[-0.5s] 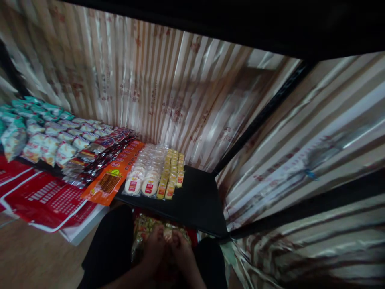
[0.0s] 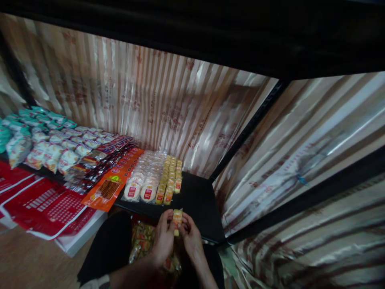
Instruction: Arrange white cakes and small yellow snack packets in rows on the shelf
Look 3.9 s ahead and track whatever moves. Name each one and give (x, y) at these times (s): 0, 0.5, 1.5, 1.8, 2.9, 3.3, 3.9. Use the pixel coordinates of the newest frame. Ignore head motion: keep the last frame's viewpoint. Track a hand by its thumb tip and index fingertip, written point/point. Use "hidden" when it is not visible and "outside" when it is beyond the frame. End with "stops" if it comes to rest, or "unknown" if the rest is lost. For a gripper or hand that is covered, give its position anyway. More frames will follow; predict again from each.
small yellow snack packet: (177, 219) (181, 199) (177, 190) stops
left hand: (172, 222)/(173, 212) (180, 212)/(181, 205) (181, 200)/(180, 194) stops
right hand: (178, 223)/(179, 213) (183, 202)/(184, 196) (180, 191)/(181, 186) (180, 191)/(179, 186) (186, 185)/(181, 183) (187, 179)/(182, 177) (185, 177)/(181, 175)

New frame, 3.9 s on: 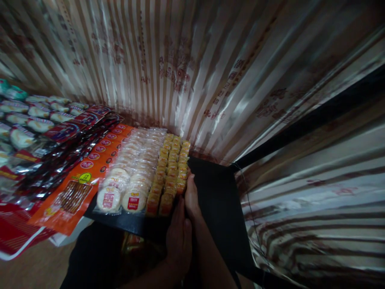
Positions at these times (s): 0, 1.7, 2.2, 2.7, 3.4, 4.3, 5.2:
small yellow snack packet: hidden hidden hidden hidden (167, 284) (190, 237) (180, 200)
left hand: (185, 220)/(182, 202) (165, 242)/(168, 240) unknown
right hand: (193, 175)/(187, 167) (180, 230)/(180, 226) unknown

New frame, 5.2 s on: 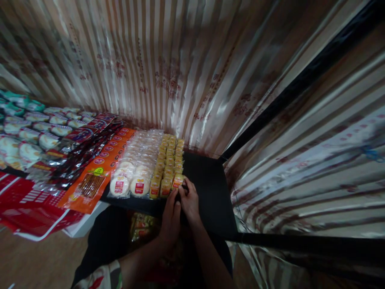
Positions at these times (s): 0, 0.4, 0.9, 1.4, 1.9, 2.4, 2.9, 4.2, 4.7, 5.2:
left hand: (178, 202)/(177, 191) (179, 202)/(177, 190) (178, 200)/(177, 189) (178, 198)/(178, 189) (179, 196)/(178, 186) (181, 198)/(178, 187) (184, 197)/(179, 186) unknown
right hand: (180, 186)/(182, 177) (178, 185)/(180, 176) (179, 183)/(180, 175) (181, 181)/(181, 174) (182, 177)/(182, 171) (186, 170)/(182, 164) unknown

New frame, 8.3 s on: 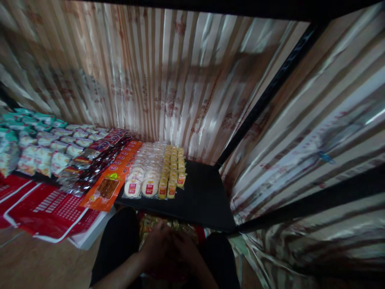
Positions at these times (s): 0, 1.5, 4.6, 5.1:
small yellow snack packet: hidden (204, 186) hidden (186, 156)
left hand: (164, 240)/(174, 232) (204, 188)/(203, 192) unknown
right hand: (172, 233)/(169, 233) (206, 189)/(205, 187) unknown

